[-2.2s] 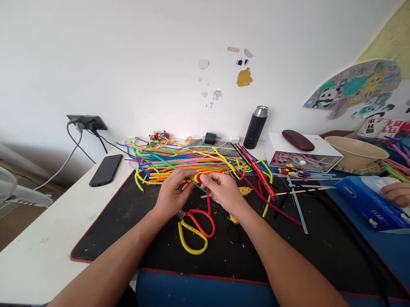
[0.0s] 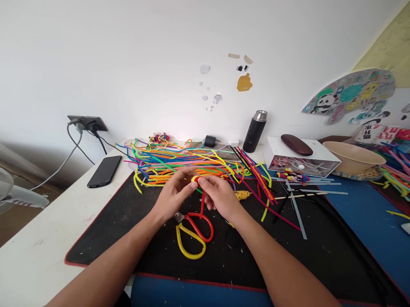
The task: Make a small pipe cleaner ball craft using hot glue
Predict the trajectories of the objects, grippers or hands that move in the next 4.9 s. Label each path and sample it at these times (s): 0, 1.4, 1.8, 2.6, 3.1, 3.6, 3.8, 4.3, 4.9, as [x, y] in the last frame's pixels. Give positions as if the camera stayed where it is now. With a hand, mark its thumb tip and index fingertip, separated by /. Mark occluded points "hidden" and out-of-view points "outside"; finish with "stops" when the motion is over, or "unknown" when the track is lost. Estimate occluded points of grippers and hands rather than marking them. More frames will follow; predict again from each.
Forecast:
left hand: [197, 181]/[198, 170] [193, 175]/[192, 171] [193, 175]/[193, 171] [197, 178]/[192, 174] [194, 177]/[194, 177] [199, 182]/[196, 177] stops
right hand: [198, 178]/[195, 185] [192, 186]/[192, 190] [197, 184]/[199, 193] [200, 183]/[203, 191] [200, 183]/[202, 192] [199, 181]/[201, 188] stops

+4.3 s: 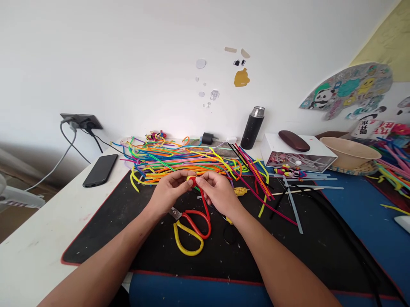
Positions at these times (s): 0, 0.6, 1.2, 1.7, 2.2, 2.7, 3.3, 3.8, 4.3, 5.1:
yellow and red pipe cleaner craft: [192, 180] [192, 179] [190, 176] [190, 177] [187, 173] [191, 177] stops
left hand: [197, 181]/[195, 176] [196, 181]/[195, 175] [193, 176]/[193, 172] [194, 177]/[195, 174] [190, 173]/[191, 172] [194, 177]/[194, 173] [195, 177]/[194, 174] stops

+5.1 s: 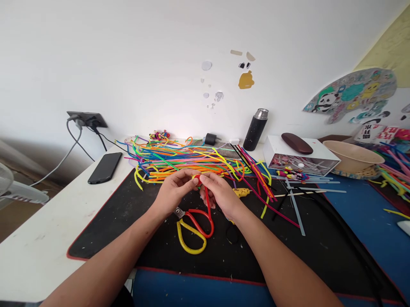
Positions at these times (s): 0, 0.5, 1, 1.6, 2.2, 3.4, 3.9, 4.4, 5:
left hand: [200, 179]/[200, 176] [199, 178]/[200, 175] [200, 179]/[200, 176] [199, 179]/[200, 175] [199, 179]/[200, 175] [199, 187]/[202, 177] [198, 181]/[197, 172] [196, 179]/[195, 169] [197, 178]/[195, 169]

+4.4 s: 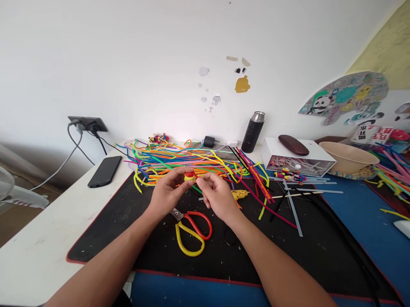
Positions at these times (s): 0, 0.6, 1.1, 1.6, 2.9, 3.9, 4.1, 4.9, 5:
yellow and red pipe cleaner craft: [190, 177] [189, 176] [190, 178] [190, 180] [196, 188] [200, 189] [199, 188] [193, 179] [193, 180]
left hand: [194, 182]/[193, 172] [194, 180]/[193, 172] [192, 181]/[194, 175] [189, 183]/[196, 176] [192, 190]/[196, 185] [201, 195]/[196, 183] [202, 195]/[194, 183] [198, 182]/[191, 174] [198, 183]/[192, 173]
right hand: [196, 178]/[199, 185] [196, 178]/[200, 187] [195, 184]/[195, 189] [194, 190]/[193, 193] [196, 185]/[197, 190] [200, 176]/[204, 186] [199, 175]/[204, 185] [200, 180]/[197, 186] [200, 181]/[198, 186]

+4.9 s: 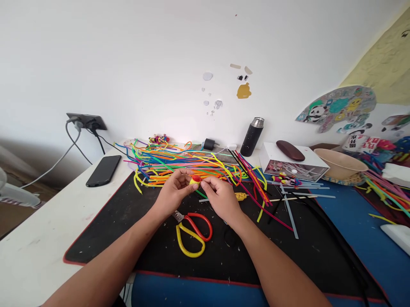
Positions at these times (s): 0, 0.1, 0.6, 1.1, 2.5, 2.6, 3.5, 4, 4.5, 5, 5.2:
yellow and red pipe cleaner craft: [195, 181] [195, 181] [195, 182] [194, 182] [193, 183] [192, 183] [194, 185] [194, 187] [197, 189] stops
left hand: [200, 184]/[193, 175] [200, 184]/[194, 175] [201, 185]/[197, 175] [199, 185]/[197, 180] [198, 185]/[196, 180] [198, 185]/[196, 181] [199, 187]/[198, 183] [197, 189]/[199, 185] [198, 192]/[203, 186] [201, 195]/[205, 186] [203, 193]/[205, 187]

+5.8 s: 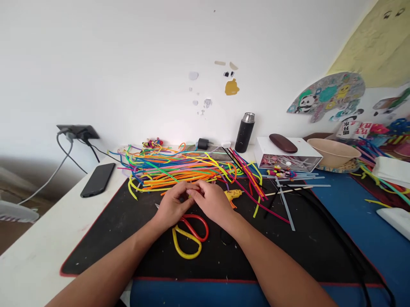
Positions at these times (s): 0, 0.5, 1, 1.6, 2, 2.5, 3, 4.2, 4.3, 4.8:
yellow and red pipe cleaner craft: [190, 193] [188, 189] [187, 188] [179, 179] [185, 179] [183, 184] [186, 194] [187, 185] stops
left hand: [195, 192]/[197, 189] [195, 193]/[197, 189] [193, 192]/[197, 187] [185, 177]/[181, 173] [188, 181]/[183, 175] [184, 183]/[185, 177] [187, 192]/[188, 186] [188, 191]/[186, 180] [188, 191]/[186, 179] [189, 187]/[186, 176]
right hand: [187, 188]/[190, 191] [187, 188]/[189, 190] [186, 187]/[189, 190] [183, 186]/[185, 179] [185, 189]/[186, 181] [191, 177]/[188, 179] [190, 180]/[187, 183] [197, 179]/[196, 184] stops

